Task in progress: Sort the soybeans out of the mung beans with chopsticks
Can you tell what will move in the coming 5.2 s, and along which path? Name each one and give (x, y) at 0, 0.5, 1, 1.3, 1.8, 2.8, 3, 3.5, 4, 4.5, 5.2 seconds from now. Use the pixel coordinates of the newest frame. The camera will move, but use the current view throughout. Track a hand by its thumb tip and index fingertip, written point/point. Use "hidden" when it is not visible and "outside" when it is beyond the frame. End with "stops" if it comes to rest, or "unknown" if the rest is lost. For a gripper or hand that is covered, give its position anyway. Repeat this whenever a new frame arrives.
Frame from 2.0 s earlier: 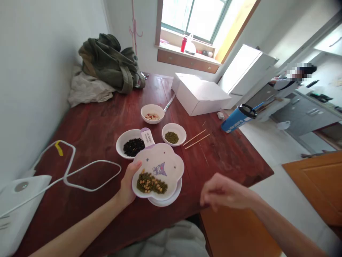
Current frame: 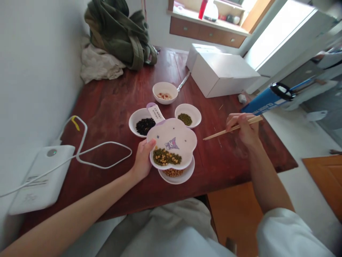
pair of wooden chopsticks: (233, 128) (200, 134) (184, 138) (184, 140) (182, 139) (185, 132) (186, 134) (191, 131) (197, 138) (189, 142) (197, 134)
left hand: (156, 136)/(163, 139) (153, 135)/(163, 137) (145, 131)/(158, 130) (144, 128)/(161, 127) (140, 126)/(161, 124) (150, 136)/(155, 140) (148, 143)/(154, 146) (152, 136)/(156, 141) (150, 135)/(155, 140) (152, 135)/(153, 140) (150, 138)/(149, 144)
right hand: (242, 114)/(229, 132) (228, 119)/(202, 133) (201, 135)/(182, 134) (201, 138)/(182, 140) (199, 132)/(180, 137) (203, 124)/(186, 126) (202, 126)/(187, 126) (211, 124)/(194, 128) (219, 126)/(195, 141) (207, 150)/(186, 149) (227, 130)/(198, 138)

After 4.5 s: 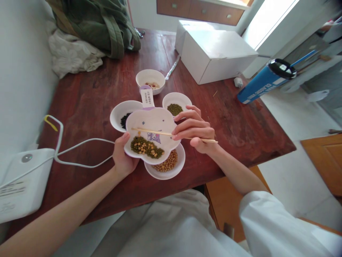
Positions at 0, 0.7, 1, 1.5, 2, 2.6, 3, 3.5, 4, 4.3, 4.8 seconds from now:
pair of wooden chopsticks: (175, 136) (185, 126) (181, 135) (182, 130) (181, 136) (190, 136) (194, 133) (190, 138) (195, 138) (200, 134) (188, 137)
left hand: (133, 130)/(136, 136) (131, 134)/(133, 141) (131, 132)/(137, 130) (127, 137)/(138, 139) (128, 137)/(142, 145) (129, 136)/(142, 146) (130, 137)/(140, 146) (132, 137)/(144, 144) (134, 137)/(148, 135) (133, 136)/(147, 137) (134, 137)/(146, 137)
right hand: (192, 143)/(172, 144) (214, 118)/(186, 130) (194, 134)/(175, 145) (204, 130)/(182, 137) (203, 135)/(183, 142) (211, 125)/(190, 142) (217, 121)/(195, 139) (208, 129)/(191, 142) (213, 126)/(195, 144) (225, 122)/(201, 140) (173, 168)/(181, 153)

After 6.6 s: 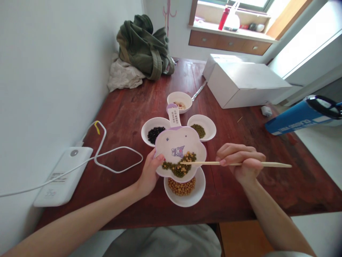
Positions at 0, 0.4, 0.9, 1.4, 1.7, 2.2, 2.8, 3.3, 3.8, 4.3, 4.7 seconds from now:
pair of wooden chopsticks: (234, 163) (229, 168) (232, 161) (226, 163) (241, 163) (243, 157) (224, 160) (231, 177) (238, 183) (231, 169) (230, 168)
left hand: (164, 153)/(171, 146) (161, 147)/(171, 148) (154, 145)/(166, 145) (161, 146)/(173, 143) (160, 146)/(173, 143) (160, 147)/(173, 140) (159, 147)/(172, 139) (159, 149)/(172, 145) (159, 149)/(171, 143) stops
right hand: (253, 165)/(219, 169) (245, 177)/(216, 172) (267, 156)/(226, 164) (241, 166)/(215, 172) (259, 171)/(223, 171) (252, 153)/(226, 163) (236, 150)/(215, 166) (241, 194)/(212, 186) (248, 204)/(215, 186) (239, 172)/(216, 175) (235, 167)/(215, 172)

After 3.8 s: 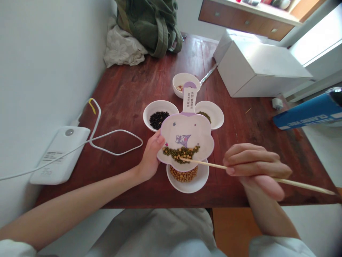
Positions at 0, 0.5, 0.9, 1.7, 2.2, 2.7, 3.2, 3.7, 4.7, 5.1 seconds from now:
flower-shaped cartoon dish with handle: (185, 141) (186, 141) (185, 141) (185, 140) (185, 141) (182, 144) (179, 145) (181, 145) stops
pair of wooden chopsticks: (254, 175) (245, 160) (243, 159) (235, 158) (236, 158) (232, 158) (228, 157) (236, 164) (234, 162) (232, 161)
left hand: (163, 133)/(175, 129) (163, 135)/(177, 128) (163, 135)/(176, 127) (163, 138)/(175, 128) (165, 139)/(174, 127) (160, 138)/(169, 129) (156, 138)/(168, 128) unknown
right hand: (266, 199)/(225, 176) (258, 163)/(224, 165) (252, 157)/(223, 162) (250, 156)/(219, 162) (246, 157)/(218, 163) (249, 157)/(215, 163) (242, 148)/(212, 160) (244, 159)/(216, 165) (236, 158)/(216, 164) (232, 156)/(214, 164)

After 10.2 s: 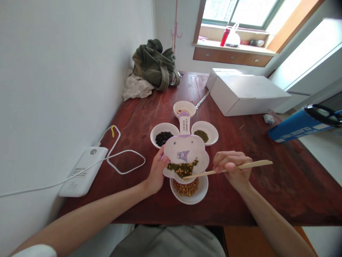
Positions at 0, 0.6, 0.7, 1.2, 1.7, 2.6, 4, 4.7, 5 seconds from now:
pair of wooden chopsticks: (227, 169) (226, 172) (231, 177) (219, 175) (222, 173) (256, 179) (239, 172) (230, 174) (229, 170)
right hand: (225, 166)/(216, 175) (222, 174)/(214, 179) (222, 185)/(213, 182) (216, 185)/(205, 177) (222, 180)/(208, 177) (240, 178)/(227, 174) (238, 176)/(222, 175) (226, 182)/(215, 180) (226, 175)/(216, 175)

